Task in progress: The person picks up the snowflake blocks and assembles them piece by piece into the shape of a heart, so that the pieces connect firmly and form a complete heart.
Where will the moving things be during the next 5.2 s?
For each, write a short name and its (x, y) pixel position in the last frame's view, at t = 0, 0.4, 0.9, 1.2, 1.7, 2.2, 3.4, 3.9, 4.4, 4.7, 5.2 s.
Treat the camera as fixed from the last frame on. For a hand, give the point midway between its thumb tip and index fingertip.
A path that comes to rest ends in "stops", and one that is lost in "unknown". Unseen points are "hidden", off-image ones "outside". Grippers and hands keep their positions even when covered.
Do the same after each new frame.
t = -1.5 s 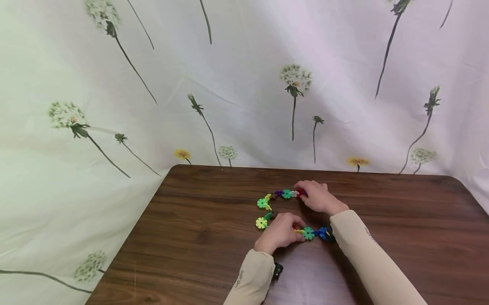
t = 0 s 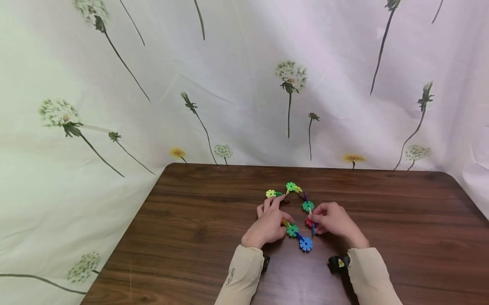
left hand: (278, 226) (276, 217) (272, 225) (277, 225) (274, 225) (272, 223) (273, 222) (273, 225) (272, 222) stops
right hand: (300, 218) (301, 220) (302, 221) (299, 221) (294, 220) (293, 219) (292, 217) stops

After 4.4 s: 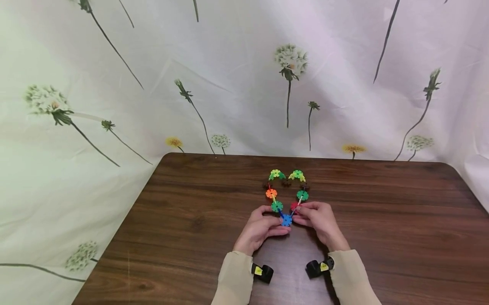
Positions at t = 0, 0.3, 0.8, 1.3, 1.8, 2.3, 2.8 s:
colorful snowflake block heart chain: (287, 197) (288, 197) (288, 196) (289, 196) (289, 196) (290, 201) (295, 206)
right hand: (288, 207) (288, 207) (289, 206) (288, 207) (288, 208) (292, 212) (298, 218)

